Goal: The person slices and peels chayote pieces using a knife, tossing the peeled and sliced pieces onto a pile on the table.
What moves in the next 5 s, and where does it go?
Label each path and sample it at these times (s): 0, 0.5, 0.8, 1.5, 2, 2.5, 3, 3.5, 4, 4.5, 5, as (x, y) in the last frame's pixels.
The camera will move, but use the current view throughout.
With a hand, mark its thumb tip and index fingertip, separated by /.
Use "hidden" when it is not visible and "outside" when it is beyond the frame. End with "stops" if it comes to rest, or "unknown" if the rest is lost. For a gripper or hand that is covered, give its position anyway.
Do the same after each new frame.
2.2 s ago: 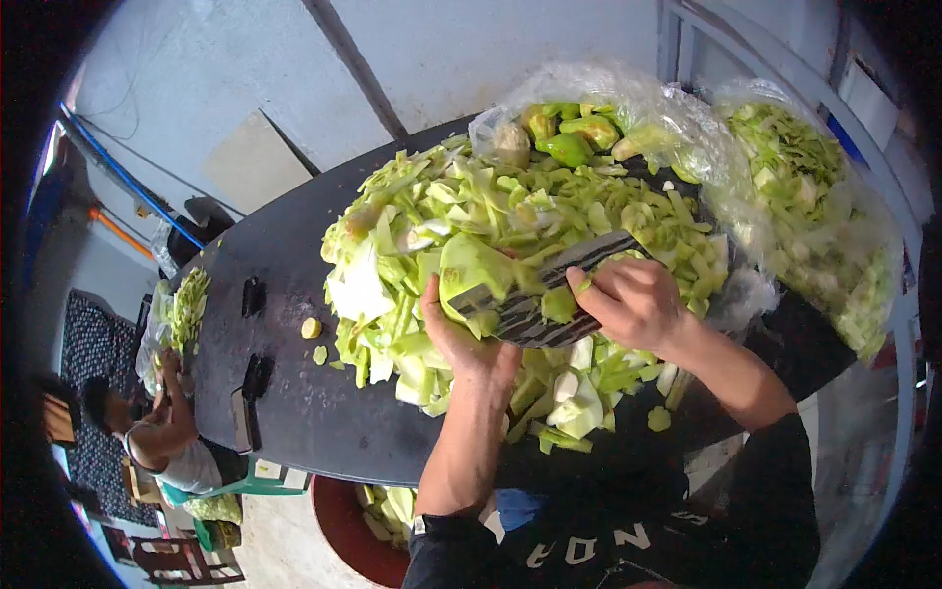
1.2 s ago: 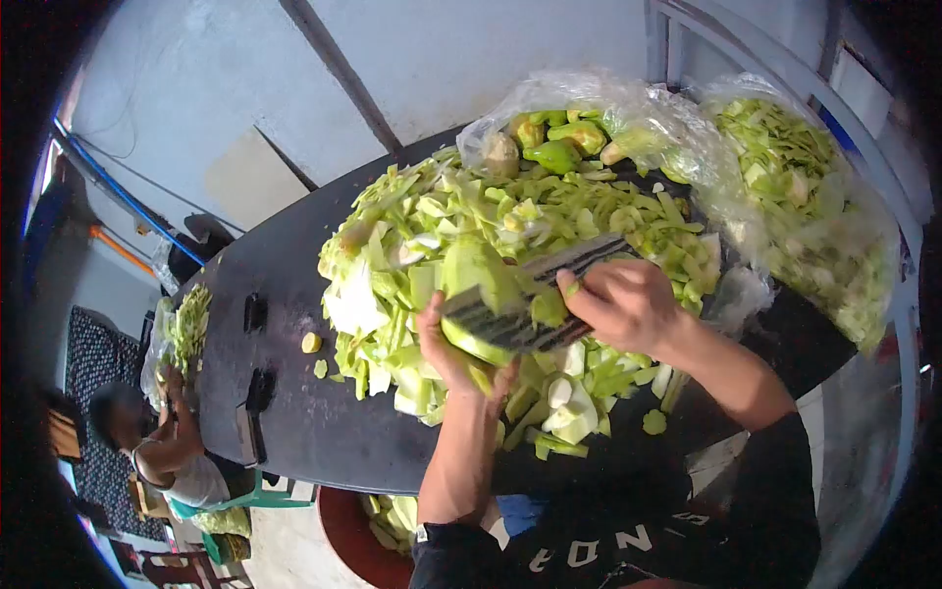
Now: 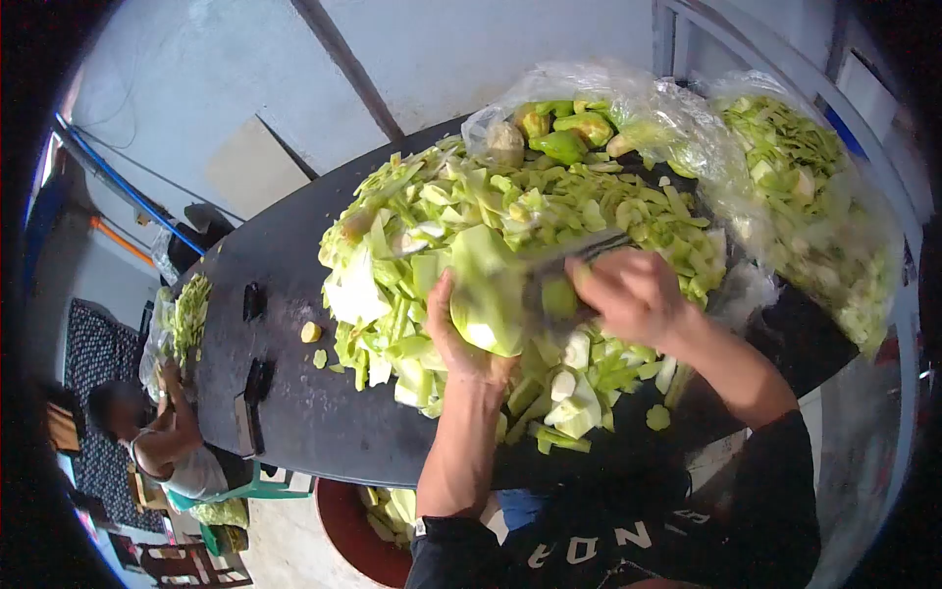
cleaver with striped blade: (552, 280) (549, 235) (530, 310) (544, 281) (556, 225) (528, 336) (540, 250) (528, 338) (537, 290) (525, 325) (538, 240)
peeled chayote: (487, 292) (506, 299) (477, 281) (490, 292) (490, 292) (484, 286) (490, 296) (473, 286) (481, 296) (478, 283) (500, 299)
left hand: (439, 276)/(484, 242) (451, 274)/(506, 238) (429, 271)/(477, 242) (437, 280)/(481, 247) (431, 270)/(480, 232) (430, 278)/(480, 248) (437, 271)/(485, 243) (427, 282)/(478, 249) (425, 275)/(471, 239) (433, 280)/(476, 243) (447, 282)/(497, 238)
right hand: (593, 287)/(583, 278) (606, 261)/(599, 243) (587, 302)/(571, 290) (590, 281)/(580, 269) (611, 248)/(605, 226) (577, 322)/(569, 311) (593, 269)/(594, 264) (576, 325)/(562, 318) (588, 291)/(578, 280) (582, 305)/(570, 297) (592, 272)/(589, 264)

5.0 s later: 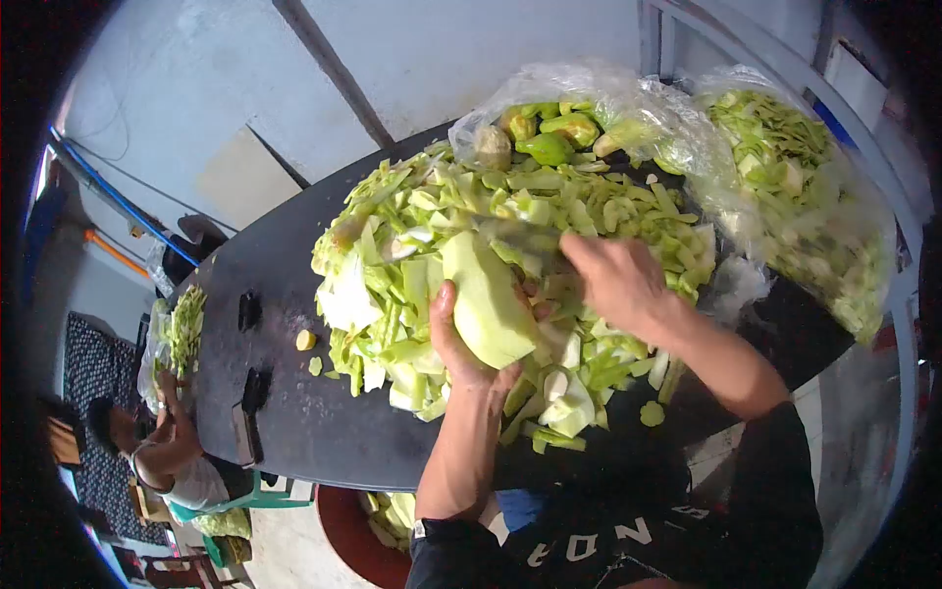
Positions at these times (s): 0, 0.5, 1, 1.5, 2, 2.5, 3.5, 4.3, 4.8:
cleaver with striped blade: (524, 241) (527, 261) (534, 228) (528, 244) (515, 337) (540, 262) (530, 272) (529, 281) (533, 270)
peeled chayote: (487, 300) (490, 304) (496, 305) (483, 301) (459, 293) (459, 295) (474, 296) (465, 291) (462, 298)
left hand: (434, 285)/(483, 241) (435, 288)/(486, 246) (439, 289)/(492, 246) (429, 287)/(486, 253) (407, 281)/(460, 255) (406, 283)/(451, 256) (426, 295)/(463, 247) (414, 287)/(460, 246) (413, 291)/(455, 249)
right hand: (579, 271)/(575, 264) (571, 272)/(566, 258) (592, 249)/(586, 243) (585, 256)/(582, 246) (557, 329)/(548, 319) (576, 263)/(570, 251) (569, 278)/(567, 273) (583, 280)/(569, 258) (577, 281)/(561, 261)

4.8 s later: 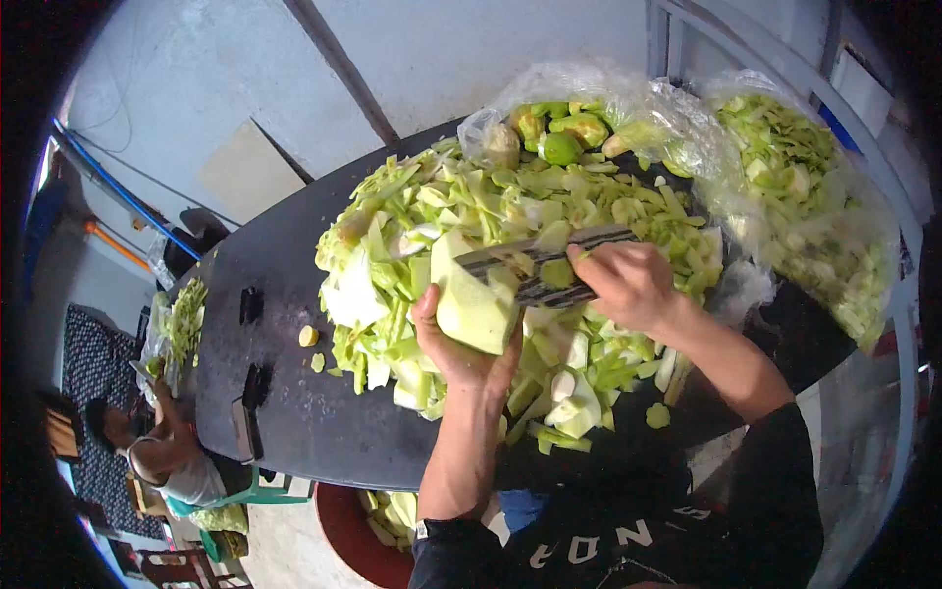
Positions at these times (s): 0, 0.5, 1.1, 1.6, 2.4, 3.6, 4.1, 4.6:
cleaver with striped blade: (545, 269) (542, 276) (531, 313) (547, 260) (548, 239) (532, 313) (529, 309) (531, 300)
peeled chayote: (473, 296) (492, 293) (476, 281) (478, 296) (502, 292) (480, 274) (483, 270) (489, 264)
left hand: (424, 289)/(467, 246) (443, 287)/(487, 244) (426, 279)/(464, 248) (427, 278)/(468, 246) (448, 276)/(490, 243) (438, 273)/(478, 246) stops
right hand: (589, 282)/(574, 261) (592, 277)/(586, 273) (585, 299)/(574, 290) (591, 267)/(582, 255) (599, 259)/(592, 248) (576, 306)/(569, 299) (590, 297)/(576, 290) (594, 292)/(588, 285)

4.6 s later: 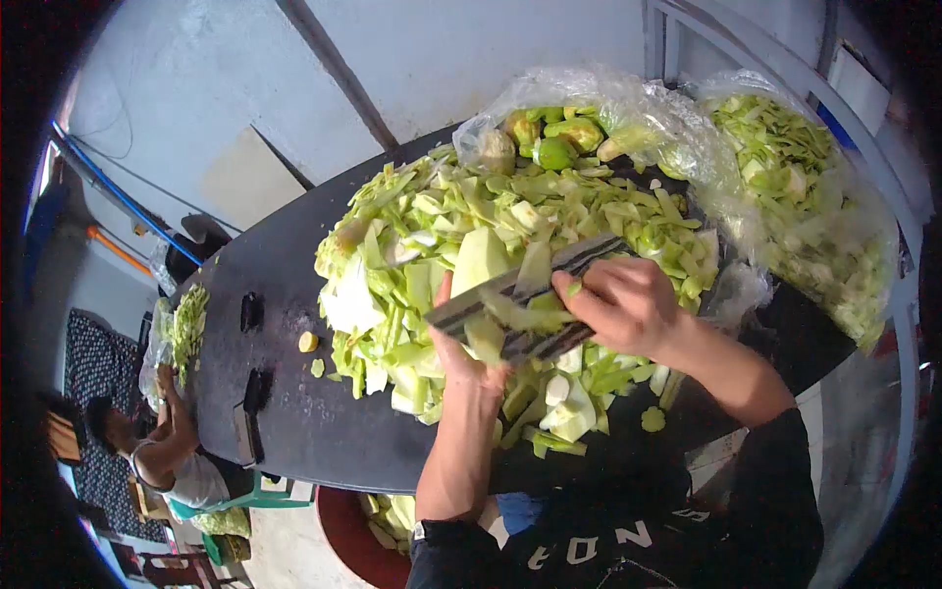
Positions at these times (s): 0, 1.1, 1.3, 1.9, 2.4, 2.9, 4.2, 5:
cleaver with striped blade: (521, 306) (525, 279) (529, 269) (544, 257) (553, 227) (545, 221) (503, 252) (623, 193)
peeled chayote: (481, 271) (437, 291) (444, 295) (449, 286) (467, 292) (432, 299) (415, 315) (434, 262)
left hand: (434, 286)/(470, 257) (389, 290)/(429, 247) (392, 293)/(427, 256) (398, 273)/(436, 250) (426, 268)/(461, 252) (382, 286)/(413, 264) (377, 311)/(388, 245) (550, 302)/(543, 188)
right hand: (584, 297)/(577, 291) (575, 293)/(574, 271) (579, 292)/(576, 264) (596, 265)/(578, 242) (602, 247)/(592, 220) (587, 270)/(592, 248) (558, 271)/(484, 240) (633, 221)/(598, 180)

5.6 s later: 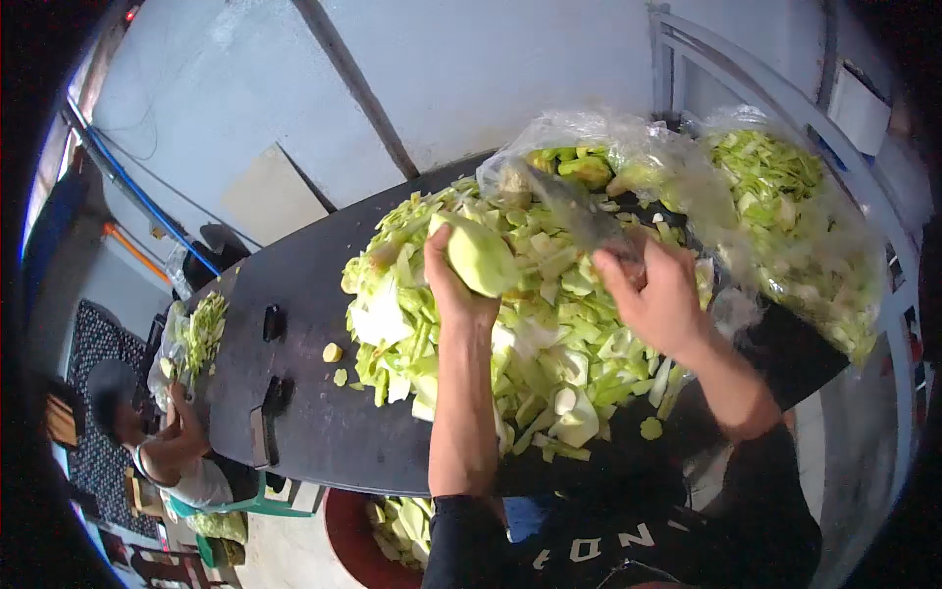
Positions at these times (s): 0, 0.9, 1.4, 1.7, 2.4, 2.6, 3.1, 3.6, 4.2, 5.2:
cleaver with striped blade: (577, 215) (501, 256) (508, 263) (507, 262) (566, 229) (546, 244) (537, 246) (564, 221) (567, 206) (552, 250)
peeled chayote: (477, 253) (467, 252) (465, 254) (462, 254) (488, 246) (486, 260) (500, 264) (524, 254) (541, 242) (551, 241)
left hand: (440, 228)/(461, 216) (418, 236)/(450, 216) (411, 239)/(436, 220) (410, 236)/(434, 216) (420, 219)/(438, 210) (432, 223)/(448, 217) (442, 229)/(455, 224) (457, 223)/(474, 213) (547, 248)/(539, 212) (519, 233)/(535, 209)
right hand: (603, 260)/(614, 257) (534, 288)/(545, 289) (540, 300)/(543, 296) (541, 297)/(547, 293) (564, 272)/(579, 266) (545, 289)/(567, 283) (532, 300)/(548, 282) (551, 296)/(568, 261) (550, 296)/(566, 253) (553, 305)/(553, 254)

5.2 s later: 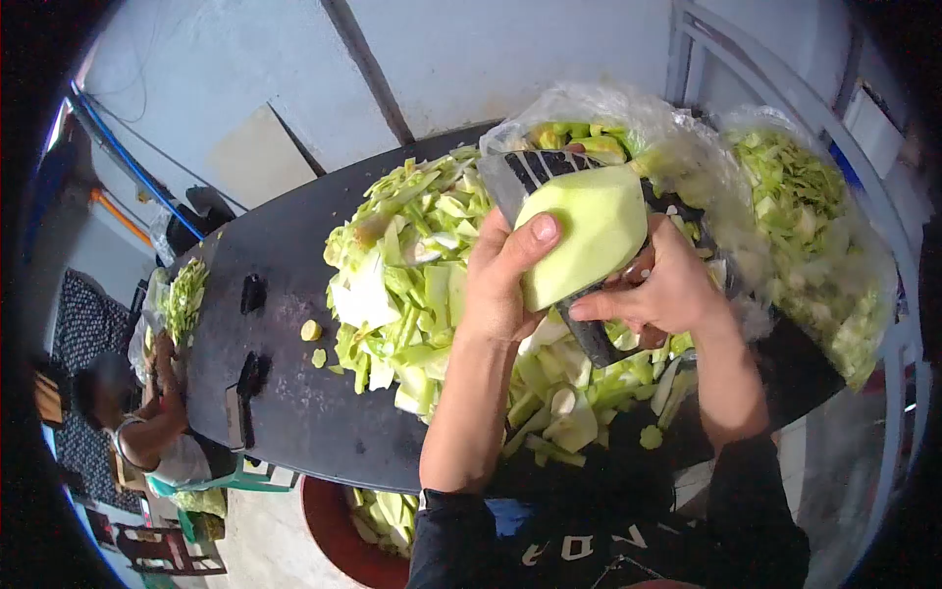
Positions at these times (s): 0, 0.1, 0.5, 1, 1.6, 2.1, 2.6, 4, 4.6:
cleaver with striped blade: (577, 243) (574, 242) (547, 263) (542, 287) (559, 259) (593, 193) (549, 228) (506, 263) (533, 212)
peeled chayote: (580, 233) (573, 230) (560, 218) (502, 234) (482, 222) (462, 202) (441, 206) (425, 203) (411, 224)
peeled chayote half: hidden hidden hidden (552, 228) (574, 194) (554, 202) stops
left hand: (545, 221)/(559, 190) (535, 213)/(559, 186) (532, 192)/(553, 191) (466, 184)/(534, 184) (432, 194)/(476, 179) (441, 202)/(436, 186) (383, 214)/(424, 178) (416, 214)/(408, 192) (389, 212)/(401, 197)
right hand: (575, 310)/(577, 247) (569, 313)/(572, 249) (552, 298)/(555, 253) (552, 282)/(554, 261) (574, 237)/(580, 237) (580, 195)/(604, 204) (569, 248)/(599, 268) (563, 266)/(560, 262) (584, 248)/(585, 241)

